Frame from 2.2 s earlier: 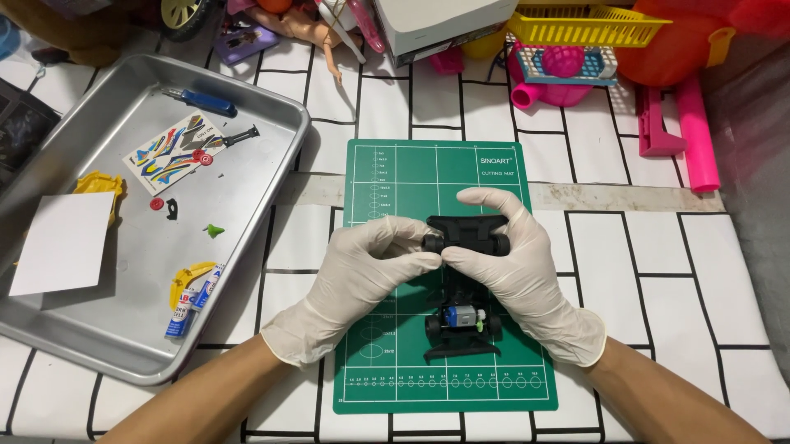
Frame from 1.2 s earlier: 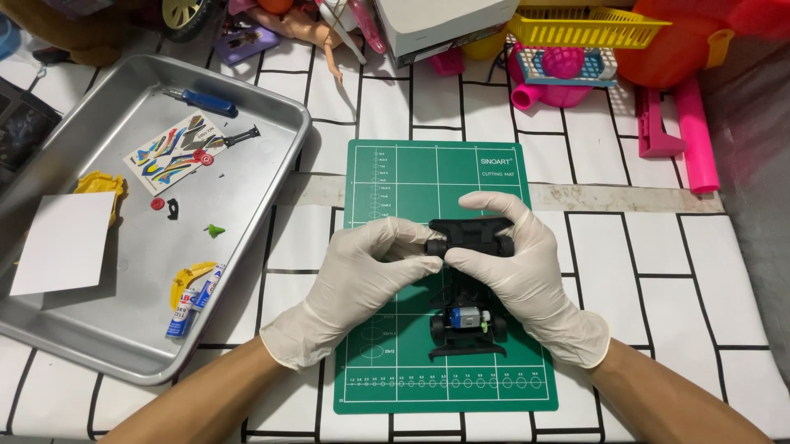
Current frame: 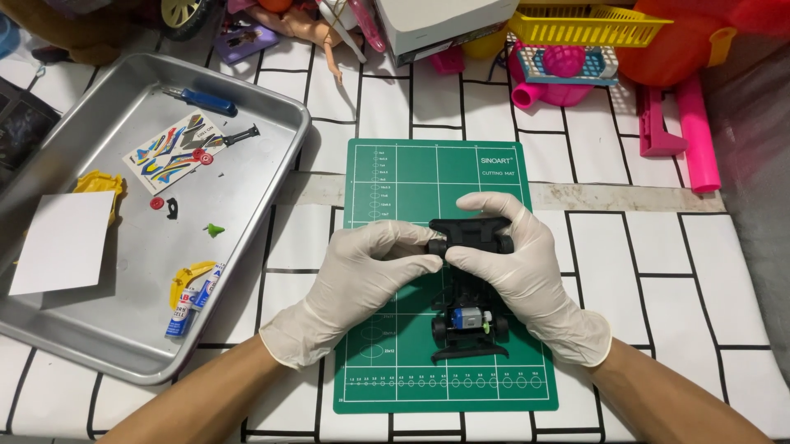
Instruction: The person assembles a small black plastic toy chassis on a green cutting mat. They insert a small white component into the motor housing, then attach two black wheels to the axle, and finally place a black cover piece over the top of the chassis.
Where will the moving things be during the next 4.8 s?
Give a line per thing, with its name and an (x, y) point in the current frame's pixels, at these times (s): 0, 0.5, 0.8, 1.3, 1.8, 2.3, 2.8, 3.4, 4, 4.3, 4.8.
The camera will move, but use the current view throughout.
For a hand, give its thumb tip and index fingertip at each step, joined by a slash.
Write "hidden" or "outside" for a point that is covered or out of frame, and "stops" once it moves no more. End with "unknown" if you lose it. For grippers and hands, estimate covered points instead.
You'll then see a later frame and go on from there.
right hand: (438, 259)/(460, 206) (438, 259)/(462, 206) (436, 255)/(461, 203) (442, 250)/(464, 197) (446, 255)/(469, 201) (448, 260)/(474, 208) (447, 261)/(473, 207) (447, 251)/(476, 186) stops

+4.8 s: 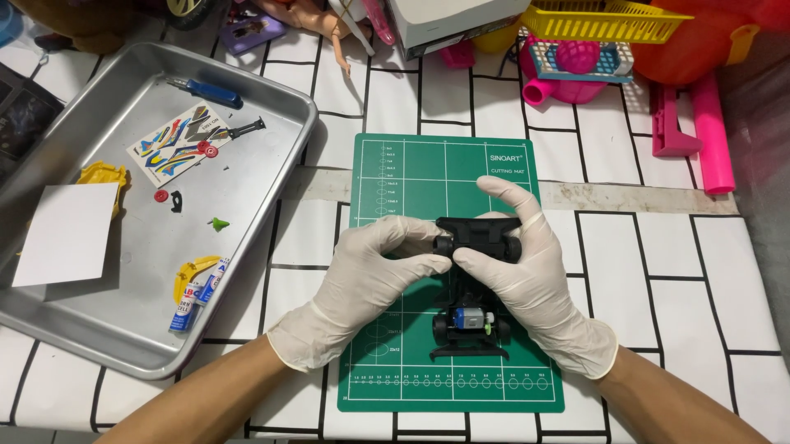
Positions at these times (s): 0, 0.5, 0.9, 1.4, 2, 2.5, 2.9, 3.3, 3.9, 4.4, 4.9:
black toy car chassis: (473, 286) (478, 287) (478, 295) (476, 299) (475, 302) (457, 275) (442, 261) stops
left hand: (447, 266)/(439, 236) (443, 264)/(441, 241) (441, 272)/(437, 251) (441, 272)/(436, 254) (443, 276)/(439, 256) (427, 238)/(430, 214) (419, 221)/(422, 211) (418, 226)/(425, 206) (414, 222)/(424, 215) (426, 230)/(423, 207) (445, 243)/(438, 212)
right hand: (457, 256)/(482, 185) (460, 254)/(487, 182) (459, 262)/(481, 194) (457, 264)/(475, 204) (453, 266)/(469, 209) (477, 225)/(476, 173) (476, 227)/(481, 183) (480, 222)/(485, 181) (474, 234)/(488, 177) (472, 223)/(484, 168) (473, 223)/(493, 171)

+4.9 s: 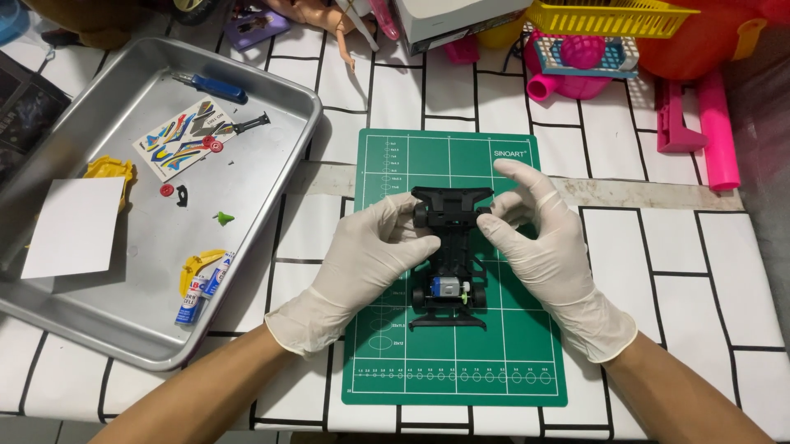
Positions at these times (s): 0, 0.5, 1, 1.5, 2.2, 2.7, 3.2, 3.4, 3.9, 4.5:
black toy car chassis: (451, 257) (453, 267) (454, 268) (454, 267) (454, 274) stops
left hand: (451, 237)/(444, 207) (456, 246)/(447, 218) (455, 248)/(448, 218) (455, 247)/(442, 202) (430, 235)/(428, 198) (441, 244)/(430, 203) (453, 248)/(427, 189) (450, 241)/(419, 176) (445, 232)/(425, 179) (436, 224)/(427, 176)
right hand: (478, 218)/(499, 166) (462, 245)/(470, 180) (467, 241)/(469, 185) (473, 236)/(468, 187) (467, 239)/(458, 193) (465, 245)/(456, 198) stops

